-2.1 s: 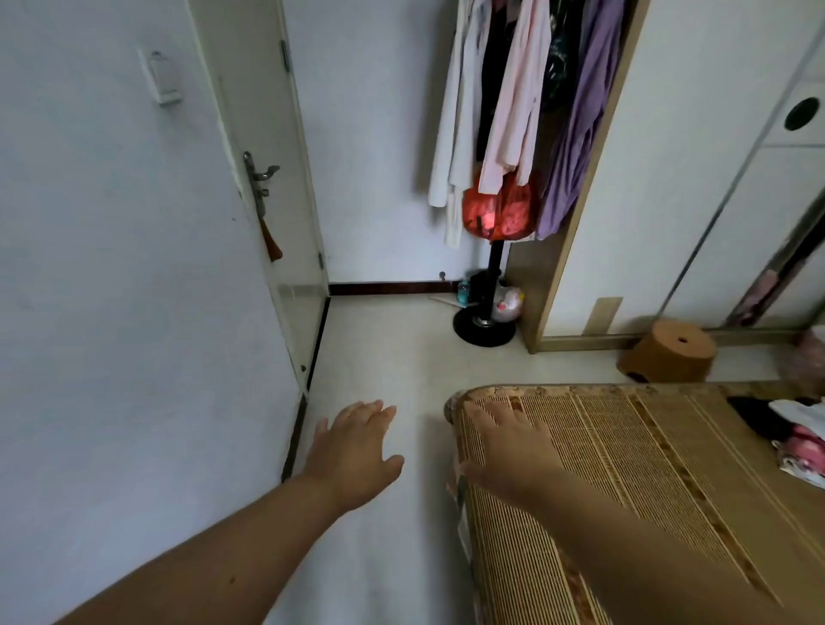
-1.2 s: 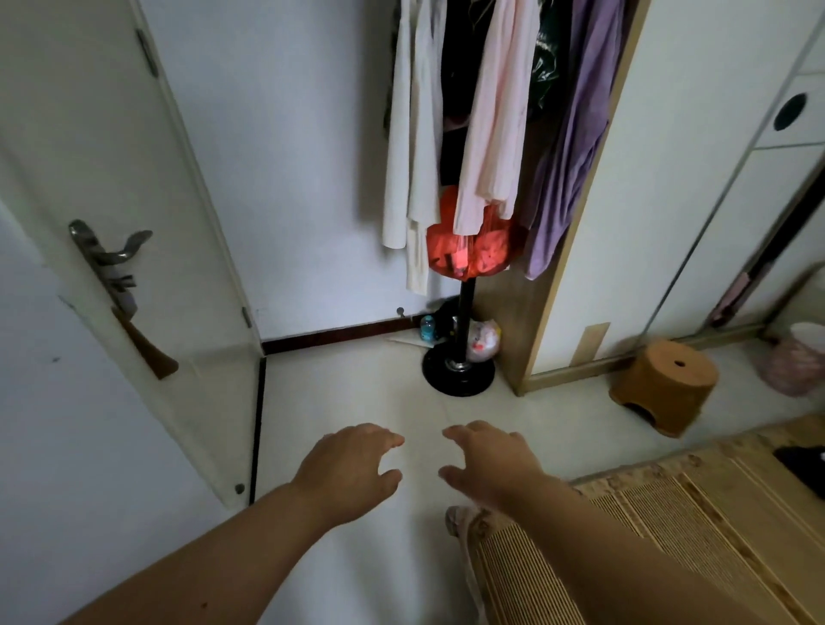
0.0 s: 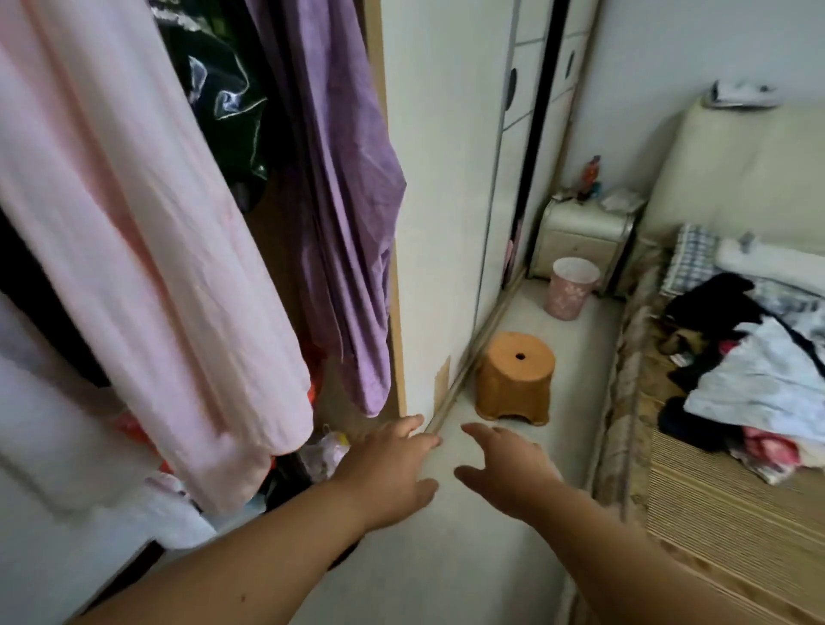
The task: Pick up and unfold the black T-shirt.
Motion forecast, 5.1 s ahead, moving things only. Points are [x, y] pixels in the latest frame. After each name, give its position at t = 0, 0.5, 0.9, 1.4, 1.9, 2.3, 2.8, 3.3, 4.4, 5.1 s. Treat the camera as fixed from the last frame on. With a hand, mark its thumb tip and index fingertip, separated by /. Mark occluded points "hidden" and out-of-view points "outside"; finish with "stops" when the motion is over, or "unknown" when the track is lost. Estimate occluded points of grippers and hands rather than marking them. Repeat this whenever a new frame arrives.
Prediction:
left hand: [444, 474]/[445, 423] [564, 360]/[568, 334] [631, 289]/[635, 274] [681, 233]/[695, 225] [735, 242]/[750, 237] [796, 236]/[815, 233] outside [807, 256]/outside [772, 343]/[810, 333] [700, 310]/[731, 299]
right hand: [451, 461]/[461, 415] [597, 372]/[609, 351] [654, 304]/[661, 292] [697, 247]/[707, 246] [754, 254]/[766, 252] [809, 250]/outside outside [815, 267]/outside [772, 342]/[814, 334] [707, 324]/[742, 315]

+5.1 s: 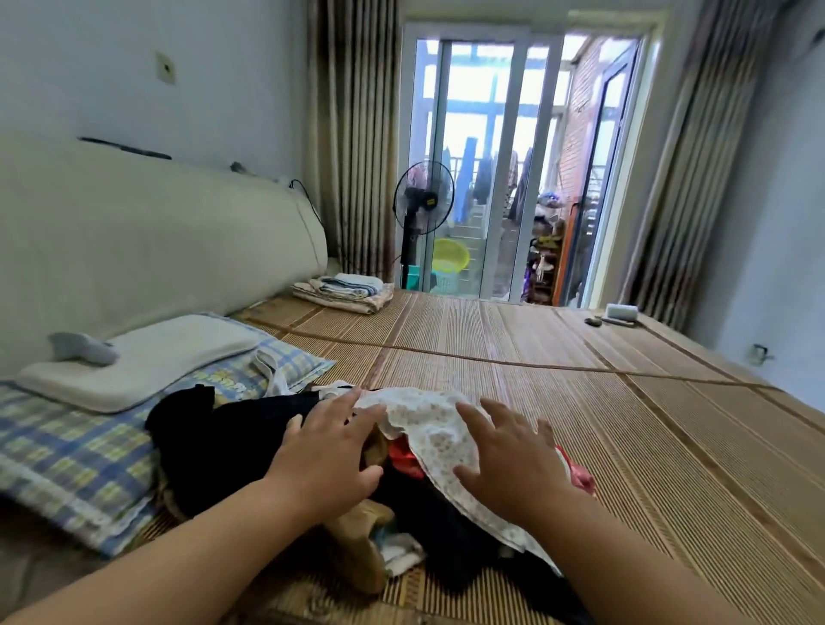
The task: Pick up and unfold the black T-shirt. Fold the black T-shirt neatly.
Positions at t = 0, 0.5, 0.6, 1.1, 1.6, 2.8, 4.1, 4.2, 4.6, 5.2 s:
black T-shirt: [232, 445] [232, 445] [232, 445] [315, 439] [450, 443] [610, 490] [460, 365] [441, 395] [393, 469] [413, 408]
white sleeveless T-shirt with lettering: [277, 380] [277, 380] [277, 380] [277, 380] [453, 390] [614, 439] stops
white floral-print garment: [438, 438] [438, 438] [438, 438] [477, 415] [655, 469] outside [633, 416] stops
tan garment: [361, 535] [361, 535] [361, 535] [361, 535] [556, 504] [493, 444] stops
dark purple garment: [357, 341] [357, 341] [357, 341] [357, 341] [470, 503] [574, 481] stops
red satin garment: [579, 477] [579, 477] [579, 477] [579, 477] [765, 518] outside stops
black garment: [458, 541] [458, 541] [458, 541] [531, 549] [608, 557] outside hidden hidden hidden hidden
left hand: [386, 459]/[385, 392] [335, 428]/[320, 381] [308, 423]/[279, 385] [335, 439]/[315, 428] [489, 466]/[453, 444] [634, 492]/[600, 463] [391, 291]/[400, 293] [393, 289]/[397, 292] [370, 387]/[371, 384] [349, 298]/[345, 306]
right hand: [451, 458]/[458, 390] [413, 452]/[437, 395] [403, 441]/[438, 391] [414, 451]/[431, 425] [570, 482]/[588, 457] [724, 496]/[718, 463] [558, 250]/[550, 256] [530, 283]/[532, 284] [393, 375]/[400, 374] [493, 319]/[479, 318]

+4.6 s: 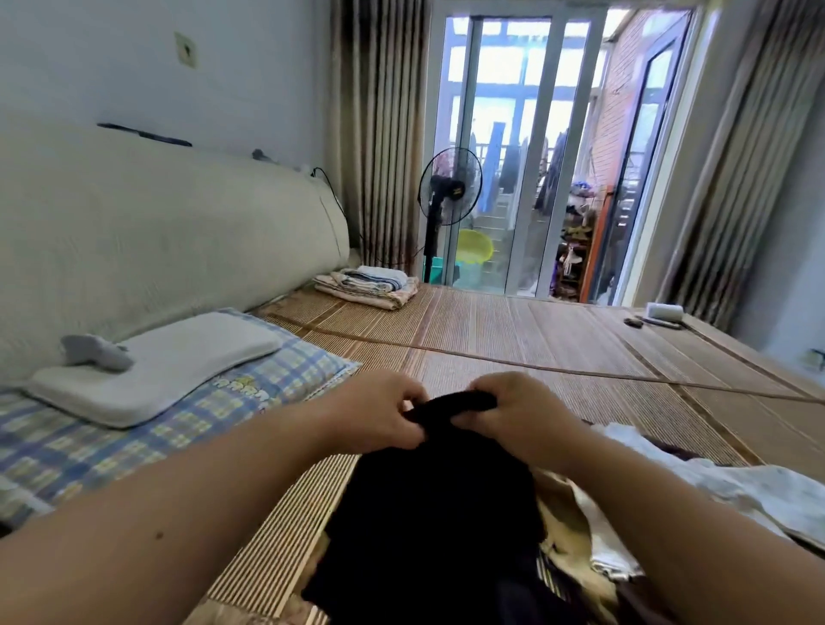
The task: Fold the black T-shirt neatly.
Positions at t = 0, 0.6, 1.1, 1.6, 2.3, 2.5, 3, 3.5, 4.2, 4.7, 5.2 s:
black T-shirt: [438, 515] [464, 444] [468, 436] [492, 446] [530, 479] [552, 457] [483, 494] [470, 497] [523, 496] [518, 521] [511, 406]
left hand: [420, 431]/[421, 426] [395, 320]/[390, 330] [330, 299]/[332, 309] [333, 280]/[319, 303] [529, 385]/[505, 348] [482, 531]/[480, 518] [451, 398]/[471, 413] [422, 383]/[437, 400] [564, 396]/[559, 335] [596, 379]/[543, 347] [398, 313]/[406, 326]
right hand: [450, 418]/[458, 417] [574, 348]/[555, 346] [633, 321]/[627, 326] [673, 279]/[658, 297] [528, 291]/[520, 317] [583, 250]/[574, 272] [508, 437]/[510, 397] [538, 441]/[515, 404] [509, 341]/[524, 305] [545, 281]/[537, 269] [635, 246]/[620, 238]

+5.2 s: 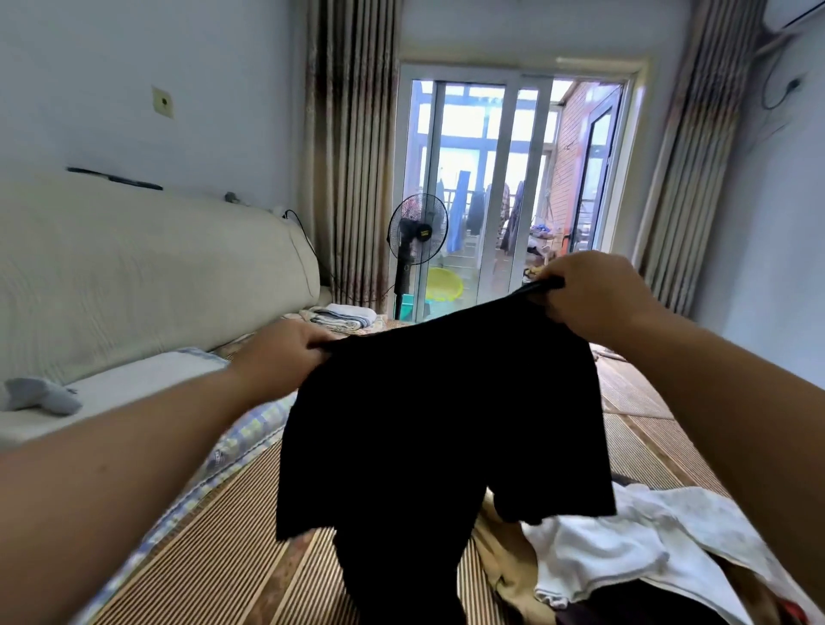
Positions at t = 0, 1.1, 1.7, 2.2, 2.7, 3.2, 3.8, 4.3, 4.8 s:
black T-shirt: [438, 432] [371, 397] [347, 518] [342, 548] [340, 552] [337, 548] [337, 553] [344, 564] [357, 493]
left hand: [340, 349]/[347, 361] [244, 214]/[250, 243] [279, 416]/[276, 428] [273, 476]/[262, 469] [207, 493]/[206, 507] [216, 504]/[208, 495] [321, 466]/[320, 469] [304, 476]/[288, 484] [296, 409]/[306, 397]
right hand: [536, 291]/[526, 284] [522, 202]/[523, 216] [409, 416]/[410, 423] [410, 461]/[428, 464] [448, 462]/[452, 469] [454, 474]/[464, 470] [376, 465]/[375, 467] [385, 478]/[397, 481] [415, 413]/[413, 402]

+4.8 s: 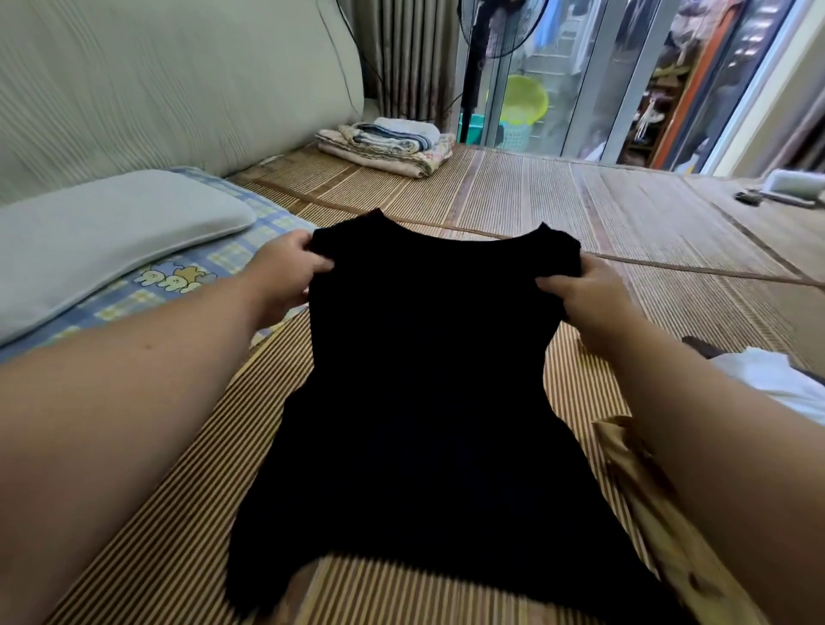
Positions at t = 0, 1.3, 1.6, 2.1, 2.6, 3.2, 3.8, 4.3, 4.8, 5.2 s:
black T-shirt: [432, 406] [432, 422] [443, 299] [483, 350] [386, 456] [394, 451] [397, 477] [389, 494] [398, 436] [398, 430]
left hand: [329, 268]/[344, 248] [324, 354]/[317, 349] [280, 235]/[285, 213] [279, 248]/[277, 240] [329, 417]/[313, 367] [302, 459]/[294, 425] [222, 614]/[316, 521] [247, 579]/[279, 583] [313, 342]/[295, 320] [403, 491]/[390, 406]
right hand: [534, 284]/[533, 264] [559, 341]/[566, 332] [649, 203]/[636, 178] [690, 88]/[663, 64] [413, 342]/[425, 322] [411, 505]/[383, 472] outside/[385, 563] outside [487, 358]/[517, 333] [419, 452]/[420, 405]

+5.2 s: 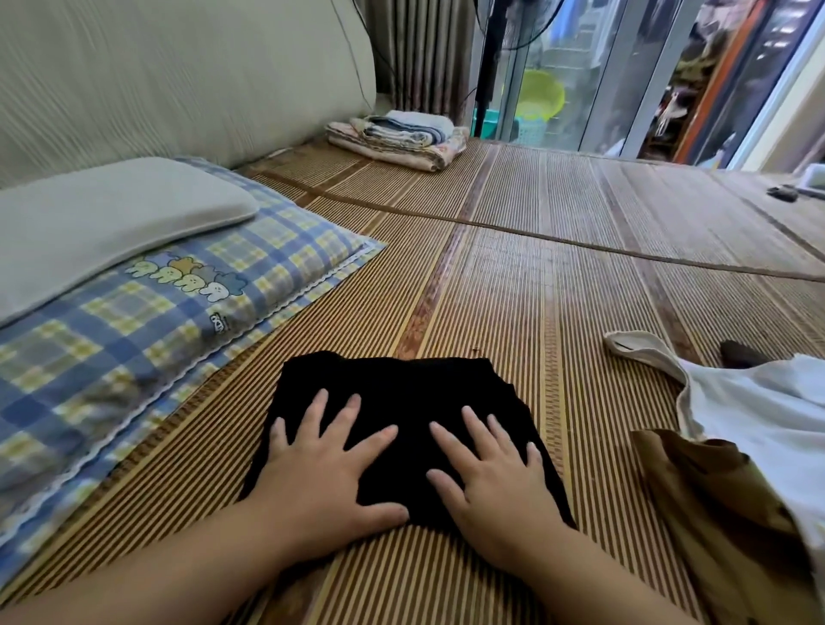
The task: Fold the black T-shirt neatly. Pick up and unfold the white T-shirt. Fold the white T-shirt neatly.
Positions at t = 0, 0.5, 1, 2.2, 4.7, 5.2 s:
black T-shirt: [406, 438] [399, 333] [388, 338] stops
white sleeveless T-shirt with lettering: [767, 432] [767, 432] [767, 432] outside [484, 320] [466, 403]
left hand: [411, 510]/[398, 411] [397, 374]/[385, 324] [591, 609]/[581, 480] outside unknown
right hand: [428, 465]/[430, 411] [420, 350]/[427, 321] [591, 523]/[598, 437] outside unknown

